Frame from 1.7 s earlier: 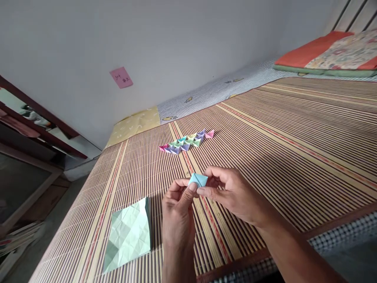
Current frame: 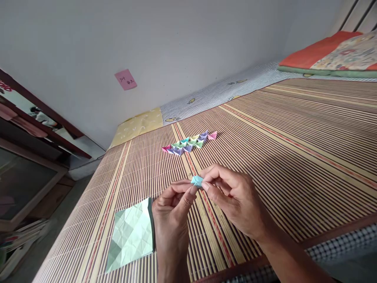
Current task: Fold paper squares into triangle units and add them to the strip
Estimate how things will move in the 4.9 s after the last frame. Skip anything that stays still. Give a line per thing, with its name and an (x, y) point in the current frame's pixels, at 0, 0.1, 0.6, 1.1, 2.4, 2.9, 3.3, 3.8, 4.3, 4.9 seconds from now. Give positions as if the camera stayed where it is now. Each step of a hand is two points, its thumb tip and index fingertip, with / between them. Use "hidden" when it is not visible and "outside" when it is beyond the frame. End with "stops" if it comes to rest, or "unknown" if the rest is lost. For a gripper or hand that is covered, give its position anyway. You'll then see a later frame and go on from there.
light blue folded paper unit: (197, 181) (197, 181) (196, 184) (195, 183) (160, 186) (170, 181) (174, 185) (177, 188) (176, 187) (179, 185)
left hand: (197, 187)/(195, 188) (196, 187)/(194, 188) (201, 185)/(196, 184) (199, 185)/(197, 186) (160, 188)/(166, 189) (157, 182)/(167, 180) (167, 180)/(173, 182) (175, 181)/(173, 182) (167, 181)/(167, 179) (171, 180)/(169, 180)
right hand: (205, 183)/(204, 190) (205, 183)/(204, 190) (206, 182)/(204, 187) (201, 181)/(205, 194) (164, 183)/(170, 200) (180, 178)/(172, 185) (184, 179)/(176, 186) (182, 181)/(177, 188) (185, 179)/(181, 186) (188, 178)/(180, 179)

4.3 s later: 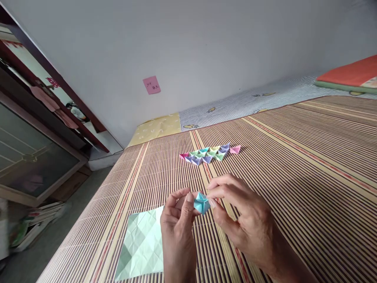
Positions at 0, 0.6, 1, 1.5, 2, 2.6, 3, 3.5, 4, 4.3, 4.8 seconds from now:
light blue folded paper unit: (201, 204) (204, 201) (202, 201) (203, 196) (203, 199) (205, 201) (207, 205) (210, 210) (210, 210) (211, 210) (209, 207)
left hand: (192, 194)/(189, 191) (196, 194)/(192, 192) (196, 194)/(192, 193) (207, 196)/(204, 193) (201, 195)/(197, 193) (202, 197)/(195, 194) (204, 198)/(196, 195) (210, 201)/(205, 199) (205, 199)/(200, 197) (208, 200)/(203, 198) (217, 208)/(206, 198)
right hand: (215, 198)/(210, 204) (217, 197)/(208, 196) (210, 197)/(204, 203) (215, 193)/(209, 204) (213, 196)/(210, 207) (214, 194)/(214, 211) (219, 197)/(219, 212) (217, 204)/(214, 212) (220, 208)/(218, 213) (219, 203)/(220, 216) (220, 202)/(222, 212)

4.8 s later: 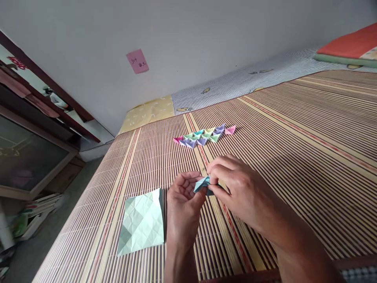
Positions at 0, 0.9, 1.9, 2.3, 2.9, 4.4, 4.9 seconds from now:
light blue folded paper unit: (204, 185) (198, 189) (207, 189) (198, 190) (207, 191) (202, 187) (198, 184)
left hand: (212, 186)/(200, 177) (212, 190)/(201, 176) (191, 171)/(208, 175) (180, 170)/(200, 168) (185, 169)/(205, 168) (193, 176)/(202, 167) (188, 176)/(192, 165)
right hand: (214, 180)/(216, 188) (208, 185)/(205, 192) (208, 181)/(207, 191) (215, 174)/(208, 178) (210, 178)/(205, 185) (204, 184)/(200, 187) (206, 178)/(207, 184)

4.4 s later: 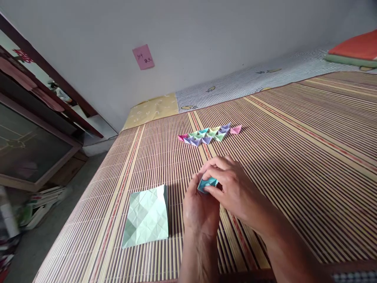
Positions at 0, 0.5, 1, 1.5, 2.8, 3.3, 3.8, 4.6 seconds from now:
light blue folded paper unit: (207, 185) (203, 181) (228, 163) (232, 134) stops
left hand: (198, 174)/(207, 165) (193, 173)/(197, 163) (197, 179)/(203, 171) stops
right hand: (210, 182)/(205, 185) (212, 176)/(213, 182) (234, 157)/(235, 161) (232, 130)/(234, 127) (231, 129)/(234, 126) (236, 122)/(238, 119) (235, 122)/(238, 119) (233, 125)/(236, 123)

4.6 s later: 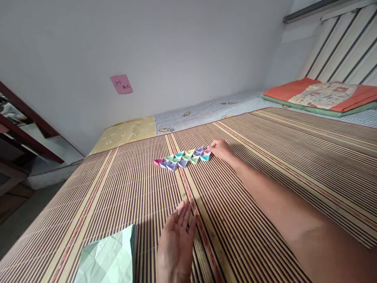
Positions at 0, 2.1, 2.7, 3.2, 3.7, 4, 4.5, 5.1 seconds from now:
light green creased paper square: (108, 260) (107, 282) (104, 264) (176, 220) (181, 199) (190, 202) (188, 198) (177, 190)
right hand: (207, 149)/(209, 146) outside (123, 259)/(125, 276) (191, 194)/(194, 200) (202, 194)/(201, 197) (207, 189)/(213, 196) (209, 188)/(215, 195) (202, 194)/(207, 197)

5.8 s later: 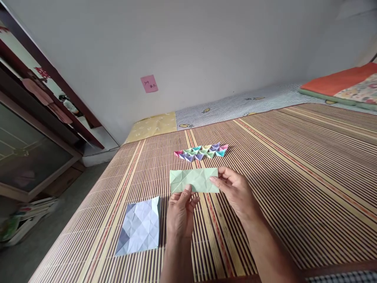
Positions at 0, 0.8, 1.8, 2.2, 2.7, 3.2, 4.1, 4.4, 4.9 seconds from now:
light green creased paper square: (194, 180) (197, 180) (192, 182) (202, 192) (204, 191) (201, 183) (208, 189) (198, 188) (194, 180)
left hand: (194, 187)/(188, 189) (186, 183)/(183, 185) (197, 187)/(191, 193) (200, 190)/(200, 189) (198, 186)/(205, 188) (196, 191)/(196, 182) (198, 197)/(191, 184) (203, 191)/(198, 189) (192, 183)/(199, 192)
right hand: (209, 178)/(211, 174) (212, 178)/(215, 180) (212, 177)/(212, 177) (212, 183)/(210, 182) (207, 188)/(207, 192) (213, 183)/(214, 185) (224, 175)/(223, 176) (211, 185)/(211, 187) (207, 183)/(208, 185)

